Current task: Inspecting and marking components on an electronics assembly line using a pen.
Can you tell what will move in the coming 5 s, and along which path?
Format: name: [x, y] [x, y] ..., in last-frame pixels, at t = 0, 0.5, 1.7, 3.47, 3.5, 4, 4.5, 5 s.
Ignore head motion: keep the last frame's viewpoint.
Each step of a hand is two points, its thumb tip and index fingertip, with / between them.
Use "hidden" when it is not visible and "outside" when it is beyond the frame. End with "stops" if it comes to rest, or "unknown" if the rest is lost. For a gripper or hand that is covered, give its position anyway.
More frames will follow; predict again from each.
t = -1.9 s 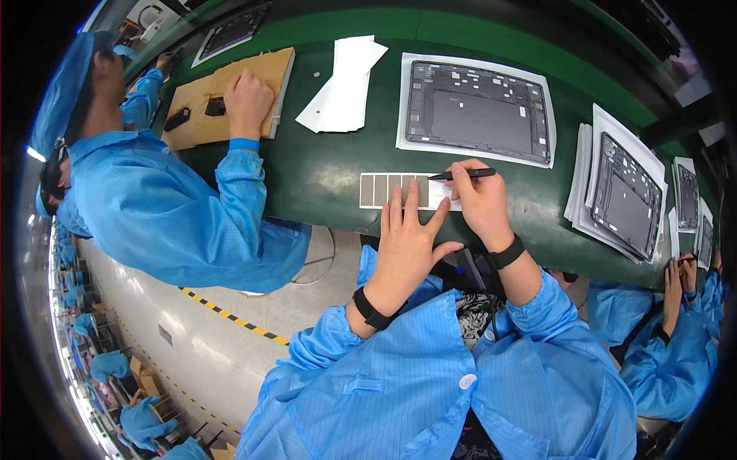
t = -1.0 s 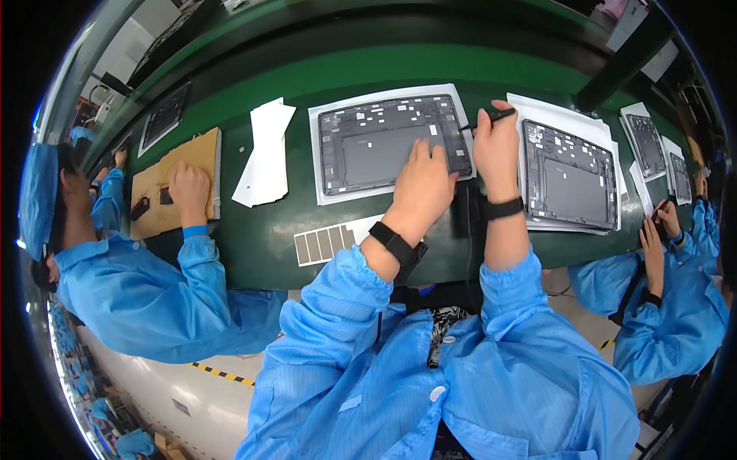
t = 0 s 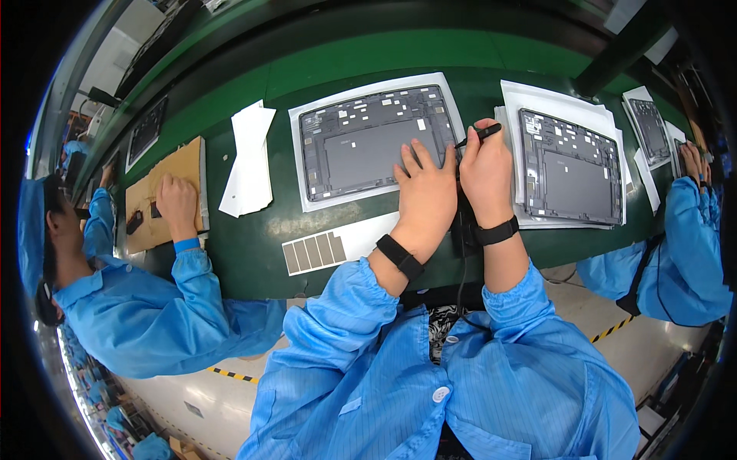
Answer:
black pen-like tweezers: [479, 136] [479, 154] [631, 234] [615, 208] [615, 208] [615, 207] [619, 215] [615, 215]
dark tablet housing on white liner: [375, 140] [380, 140] [344, 35] [414, 26] stops
dark tablet housing on white liner: [571, 167] [571, 167] [570, 172] [442, 27] [447, 29] [616, 80] stops
dark tablet housing on white liner: hidden hidden hidden [557, 162] [558, 163] [571, 168] [580, 169] [571, 164]
left hand: [447, 177]/[445, 146] [359, 158]/[338, 146] [313, 45]/[293, 47] [386, 28]/[370, 30] [388, 29]/[369, 29] [505, 130]/[488, 132] [523, 130]/[512, 128] [516, 99]/[492, 78]
right hand: [473, 131]/[481, 123] [474, 153]/[467, 141] [625, 226]/[629, 211] [608, 205]/[609, 196] [609, 205]/[609, 195] [610, 206]/[610, 194] [614, 210]/[615, 199] [613, 208]/[614, 199]

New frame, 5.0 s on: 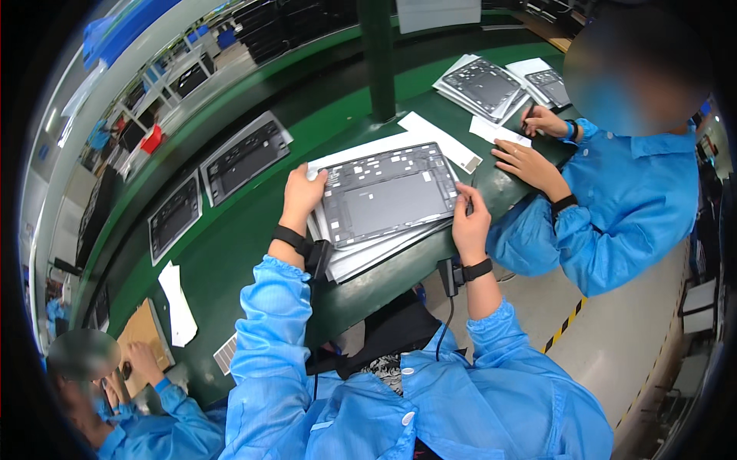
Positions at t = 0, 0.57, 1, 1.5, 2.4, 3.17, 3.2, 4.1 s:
black pen-like tweezers: [470, 200] [472, 198] [472, 201] [497, 201] [289, 249] [265, 314] [261, 318] [243, 272]
dark tablet housing on white liner: [387, 193] [391, 210] [388, 210] [381, 201] [238, 267] stops
left hand: [325, 171]/[306, 165] [332, 169]/[326, 164] [328, 198]/[325, 200] [285, 172]/[299, 191] [200, 278]/[204, 293] [287, 360]/[262, 339] [288, 360]/[262, 339] [246, 342]/[240, 339]
right hand: [462, 196]/[460, 187] [465, 194]/[463, 186] [466, 193]/[463, 187] [483, 188]/[489, 177] [290, 254]/[284, 244] [259, 308]/[263, 311] [253, 319]/[259, 320] [232, 268]/[233, 262]

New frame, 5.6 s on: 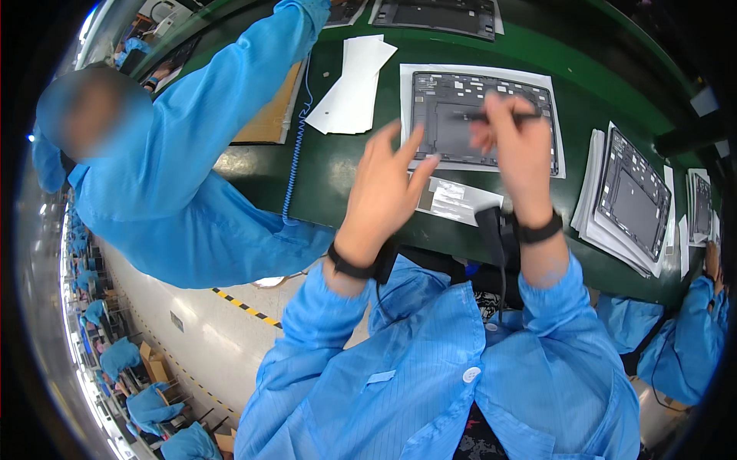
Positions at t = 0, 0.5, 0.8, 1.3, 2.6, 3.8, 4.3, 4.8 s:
black pen-like tweezers: [502, 117] [473, 189] [484, 180] [455, 130] [476, 193] [579, 151] [575, 145] [571, 137]
left hand: [432, 164]/[417, 131] [462, 245]/[449, 198] [462, 240]/[448, 198] [423, 158]/[408, 138] [455, 254]/[446, 201] [538, 177]/[535, 139] [537, 178]/[534, 141] [547, 180]/[541, 144]
right hand: [487, 98]/[484, 120] [468, 183]/[465, 184] [477, 171]/[470, 163] [449, 122]/[444, 121] [472, 186]/[467, 191] [580, 142]/[590, 136] [576, 140]/[582, 134] [573, 134]/[575, 131]

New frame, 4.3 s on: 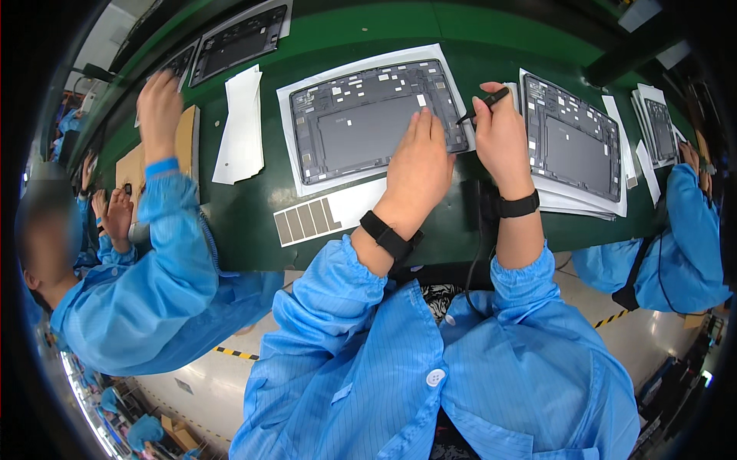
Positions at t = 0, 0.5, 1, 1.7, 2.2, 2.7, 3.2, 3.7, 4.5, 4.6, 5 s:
black pen-like tweezers: [483, 106] [472, 99] [502, 174] [451, 198] [610, 229] [617, 197] [616, 213] [619, 212] [637, 214] [629, 207] [640, 214]
dark tablet housing on white liner: [375, 121] [375, 121] [377, 113] [343, 28] [290, 21] stops
dark tablet housing on white liner: [572, 138] [572, 138] [572, 138] [572, 138] [574, 142] [580, 146] [580, 144] [578, 139] [596, 127] [585, 132] [586, 143]
left hand: [450, 155]/[434, 117] [463, 153]/[444, 116] [298, 150]/[280, 153] [292, 33]/[287, 32] [515, 129]/[494, 126] [510, 129]/[497, 135] [520, 128]/[511, 119] [523, 114]/[524, 121] [555, 95]/[555, 103] [546, 102]/[549, 103] [548, 94]/[553, 105]
right hand: [480, 100]/[487, 91] [473, 95]/[476, 91] [497, 180]/[488, 169] [448, 221]/[441, 205] [604, 219]/[606, 207] [612, 194]/[613, 188] [617, 201]/[616, 195] [616, 198]/[620, 194] [632, 199]/[638, 195] [623, 196]/[629, 193] [634, 198]/[639, 196]

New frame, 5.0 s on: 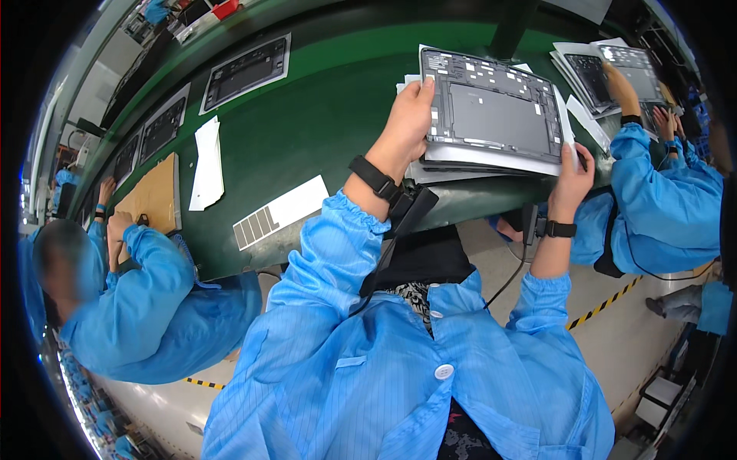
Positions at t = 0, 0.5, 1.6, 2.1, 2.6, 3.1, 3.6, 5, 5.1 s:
black pen-like tweezers: [582, 160] [404, 110] [313, 204] [314, 203] [272, 126] [274, 128] [272, 129] [301, 142] [290, 139]
dark tablet housing on white liner: [493, 109] [298, 113] [305, 139] stops
left hand: [428, 77]/[443, 86] [230, 124]/[235, 136] [327, 271]/[303, 223] [324, 266]/[302, 224] [252, 166]/[242, 158] [256, 168]/[249, 160] [268, 163]/[255, 152] [303, 231]/[285, 213] [298, 225]/[282, 210]
right hand: [568, 146]/[575, 143] [391, 111]/[398, 100] [304, 203]/[309, 206] [305, 194]/[304, 187] [265, 122]/[267, 126] [266, 124]/[269, 130] [265, 126]/[269, 131] [287, 136]/[289, 137] [282, 129]/[284, 131]

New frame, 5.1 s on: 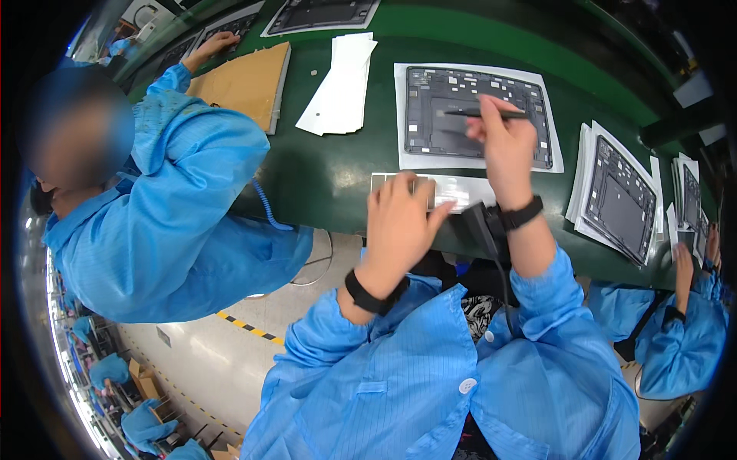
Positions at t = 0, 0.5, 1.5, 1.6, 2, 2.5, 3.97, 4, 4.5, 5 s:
black pen-like tweezers: [485, 114] [451, 122] [450, 119] [450, 118] [485, 181] [471, 184] [570, 136] [569, 136] [610, 162] [549, 163]
left hand: [448, 209]/[431, 181] [421, 168]/[403, 139] [434, 163]/[412, 129] [438, 163]/[416, 129] [445, 244]/[432, 197] [455, 258]/[443, 204] [535, 174]/[534, 136] [536, 174]/[534, 136] [543, 171]/[538, 136] [401, 89]/[392, 95]
right hand: [486, 100]/[477, 100] [446, 111]/[442, 114] [443, 110]/[441, 116] [444, 109]/[444, 118] [479, 173]/[476, 178] [465, 175]/[461, 173] [568, 129]/[574, 126] [568, 128]/[574, 127] [606, 150]/[598, 145] [546, 170]/[547, 151]

